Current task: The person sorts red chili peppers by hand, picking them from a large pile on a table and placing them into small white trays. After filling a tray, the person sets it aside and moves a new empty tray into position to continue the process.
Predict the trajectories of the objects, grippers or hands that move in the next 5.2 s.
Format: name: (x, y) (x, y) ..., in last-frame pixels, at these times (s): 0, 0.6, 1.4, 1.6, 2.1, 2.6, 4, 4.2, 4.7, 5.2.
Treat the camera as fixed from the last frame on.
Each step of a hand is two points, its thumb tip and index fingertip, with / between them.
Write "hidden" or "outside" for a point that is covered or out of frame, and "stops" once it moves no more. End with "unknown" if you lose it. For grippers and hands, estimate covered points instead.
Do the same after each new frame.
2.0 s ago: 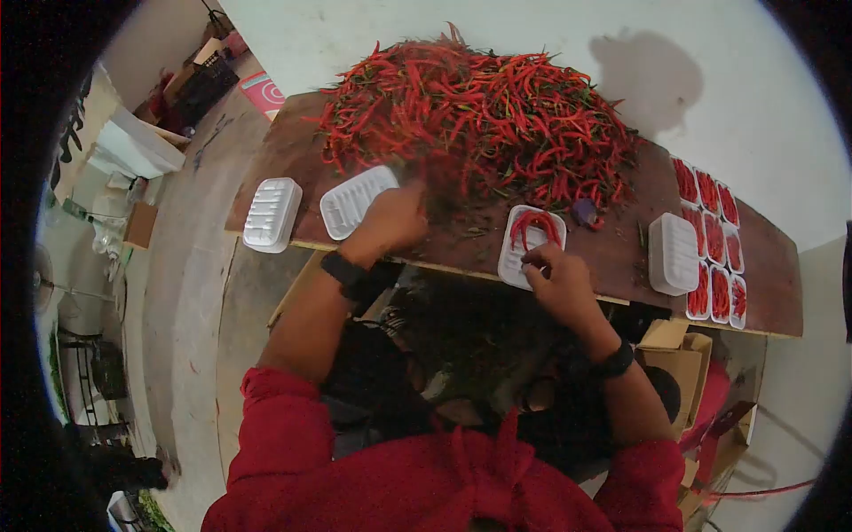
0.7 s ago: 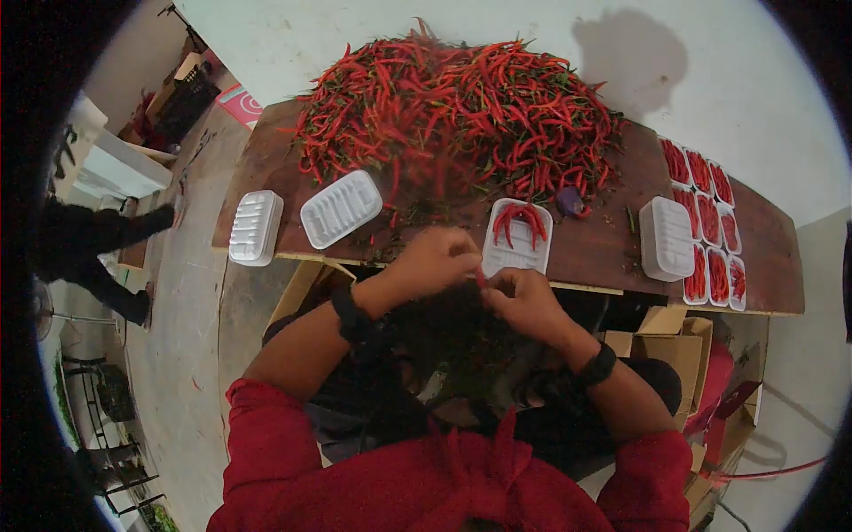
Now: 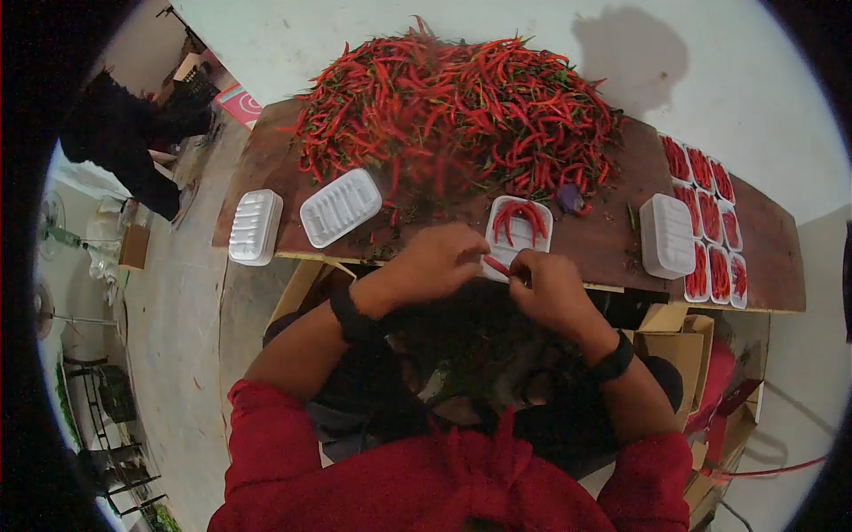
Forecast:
red chili pepper: (498, 266) (506, 254) (534, 239) (537, 245) (509, 266) (482, 275) (523, 220) stops
red chili pepper: hidden hidden hidden hidden (487, 270) (465, 274) hidden hidden hidden (555, 221)
left hand: (476, 269)/(482, 250) (445, 204)/(452, 193) (434, 203)/(440, 195) (431, 202)/(434, 193) (495, 243)/(490, 250) (451, 256)/(449, 247) (489, 242)/(492, 230) (489, 244)/(494, 232) (493, 250)/(499, 230) (484, 235)/(484, 224)
right hand: (515, 281)/(518, 273) (511, 269)/(509, 253) (531, 246)/(532, 240) (530, 258)/(529, 251) (494, 274)/(498, 269) (464, 285)/(475, 287) (527, 235)/(540, 234) (527, 235)/(538, 235) (528, 238)/(539, 235) (542, 220)/(556, 219)

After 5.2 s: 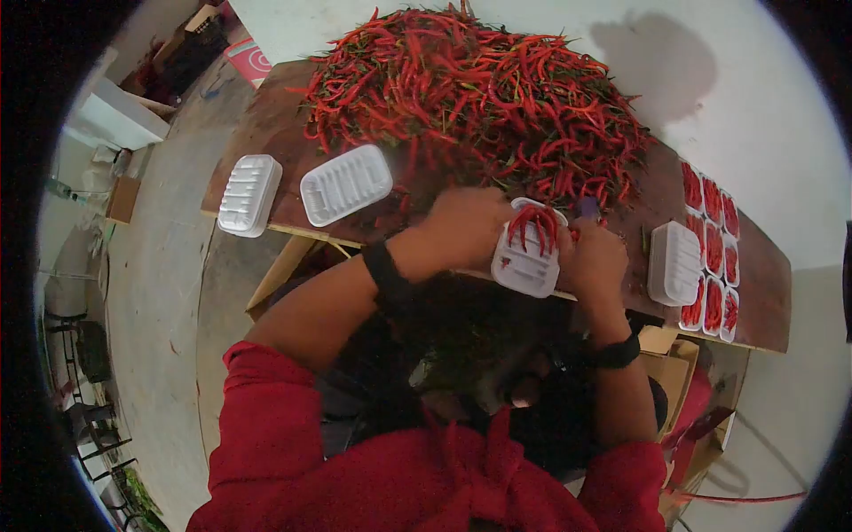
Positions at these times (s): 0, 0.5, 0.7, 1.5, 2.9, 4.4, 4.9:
red chili pepper: (574, 234) (583, 251) (581, 254) (570, 256) (566, 259) (546, 257) hidden
left hand: (502, 240)/(502, 227) (476, 259)/(486, 246) (466, 256)/(483, 248) (499, 260)/(501, 248) (482, 316)/(481, 308) (411, 196)/(412, 188) (487, 227)/(478, 223)
right hand: (561, 231)/(574, 232) (573, 248)/(582, 247) (571, 254)/(581, 251) (561, 258)/(573, 256) (558, 262)/(569, 261) (538, 262)/(550, 256) (508, 268)/(509, 266)

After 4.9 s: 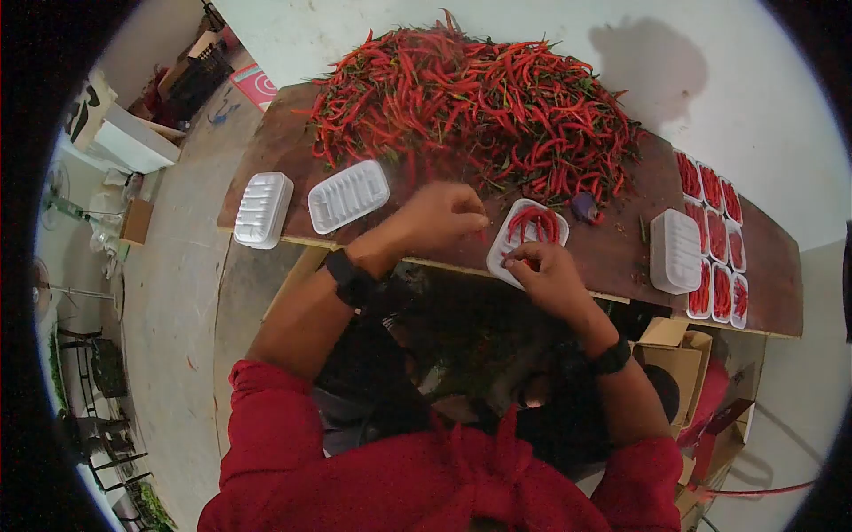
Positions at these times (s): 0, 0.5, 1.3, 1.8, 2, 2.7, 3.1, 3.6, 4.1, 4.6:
red chili pepper: (479, 234) (491, 288) (497, 303) hidden hidden hidden hidden hidden hidden hidden
red chili pepper: hidden hidden hidden hidden hidden hidden (471, 264) (486, 274) (507, 272) (541, 268)
red chili pepper: hidden hidden hidden hidden hidden hidden hidden hidden (495, 263) (531, 260)
left hand: (483, 223)/(476, 221) (492, 283)/(487, 274) (452, 269)/(454, 260) (492, 188)/(503, 170) (483, 199)/(488, 181) (475, 238)/(466, 228) (474, 251)/(467, 249) (449, 227)/(444, 211) (486, 261)/(478, 261) (525, 243)/(518, 244)
right hand: (508, 262)/(509, 262) (490, 293)/(488, 288) (482, 312)/(487, 303) (486, 319)/(494, 313) (485, 324)/(492, 318) (489, 276)/(496, 258) (474, 282)/(475, 270) (476, 280)/(483, 274) (484, 271)/(496, 272) (523, 265)/(527, 266)

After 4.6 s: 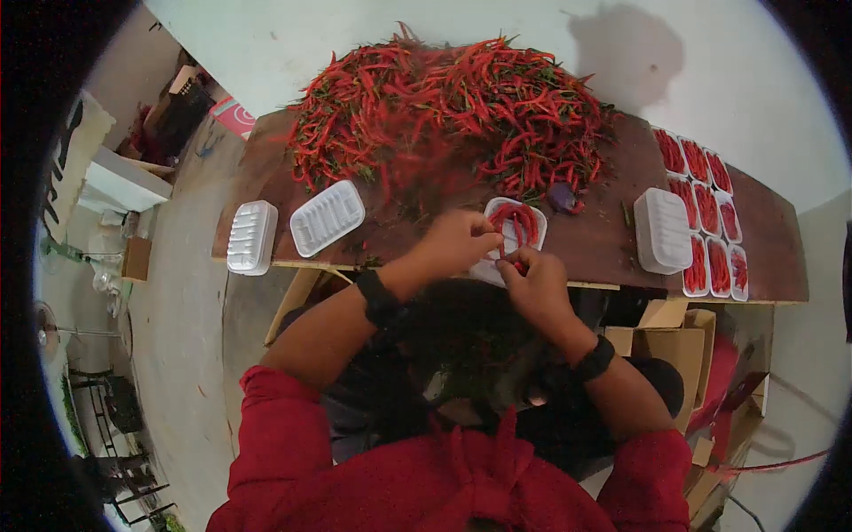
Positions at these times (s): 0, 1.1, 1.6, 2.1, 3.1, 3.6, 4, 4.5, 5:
red chili pepper: (509, 258) (515, 234) (513, 231) (514, 231) (508, 235) (508, 235) (508, 235) hidden hidden
red chili pepper: hidden hidden hidden hidden hidden hidden hidden (459, 262) (480, 255)
left hand: (498, 242)/(493, 244) (484, 242)/(492, 226) (483, 242)/(503, 224) (486, 248)/(505, 228) (442, 200)/(452, 185) (419, 216)/(422, 204) (440, 201)/(447, 191) (453, 262)/(451, 259) (461, 268)/(463, 261)
right hand: (500, 264)/(506, 264) (514, 253)/(527, 258) (511, 247)/(525, 253) (513, 247)/(524, 251) (510, 273)/(521, 272) (499, 278)/(510, 274) (498, 280)/(513, 279) (485, 269)/(488, 252) (485, 262)/(492, 259)

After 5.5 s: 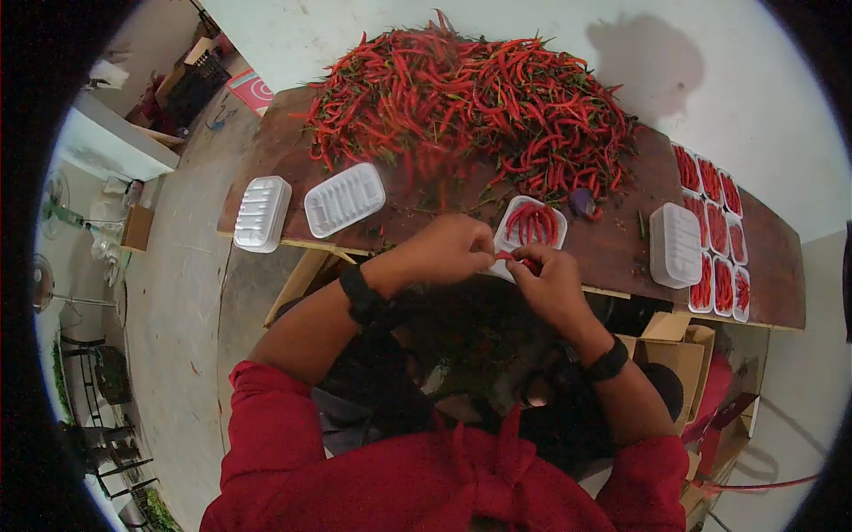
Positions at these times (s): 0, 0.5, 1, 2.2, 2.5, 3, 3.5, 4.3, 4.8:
red chili pepper: (507, 257) (526, 250) (535, 250) (528, 274) stops
red chili pepper: hidden hidden hidden hidden hidden hidden hidden (444, 193) (501, 261)
left hand: (491, 263)/(485, 256) (481, 315)/(474, 317) (498, 260)/(497, 253) (494, 270)/(496, 261) (493, 254)/(493, 246) (424, 174)/(424, 165) (431, 175)/(438, 164) (430, 170)/(429, 169) (495, 248)/(491, 248)
right hand: (510, 264)/(514, 258) (535, 258)/(537, 249) (537, 256)/(541, 243) (547, 277)/(543, 271) (562, 265)/(558, 257) (561, 262)/(559, 256) (559, 264)/(557, 257) (537, 258)/(537, 249) (502, 275)/(500, 268)

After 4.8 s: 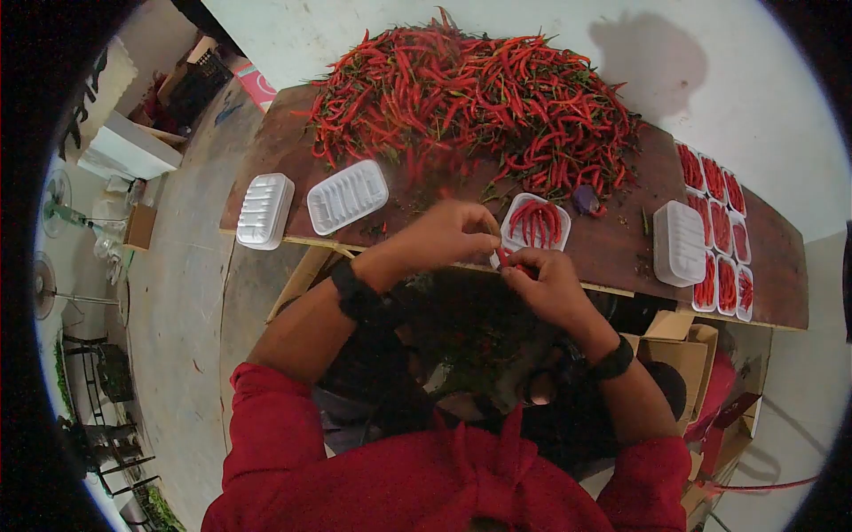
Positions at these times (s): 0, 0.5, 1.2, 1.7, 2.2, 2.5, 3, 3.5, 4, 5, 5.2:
red chili pepper: (505, 258) (505, 267) (533, 303) (559, 273) (561, 270) (561, 270) (561, 268) hidden hidden hidden hidden
red chili pepper: hidden hidden (512, 226) (520, 258) (518, 256) (517, 255) (515, 253) (517, 262) (519, 266) (518, 267) (513, 256)
left hand: (498, 245)/(495, 245) (477, 230)/(467, 215) (512, 231)/(506, 219) (508, 256)/(518, 250) (512, 262)/(522, 257) (511, 261)/(521, 255) (503, 239)/(510, 233) (507, 257)/(513, 251) (508, 259)/(512, 255) (505, 257)/(510, 250) (482, 203)/(486, 193)
right hand: (505, 273)/(504, 265) (504, 273)/(511, 275) (524, 314)/(516, 305) (547, 281)/(548, 275) (549, 274)/(551, 269) (551, 274)/(552, 269) (553, 272)/(555, 268) (547, 277)/(548, 278) (543, 277)/(540, 274) (538, 276)/(532, 266) (550, 267)/(544, 258)

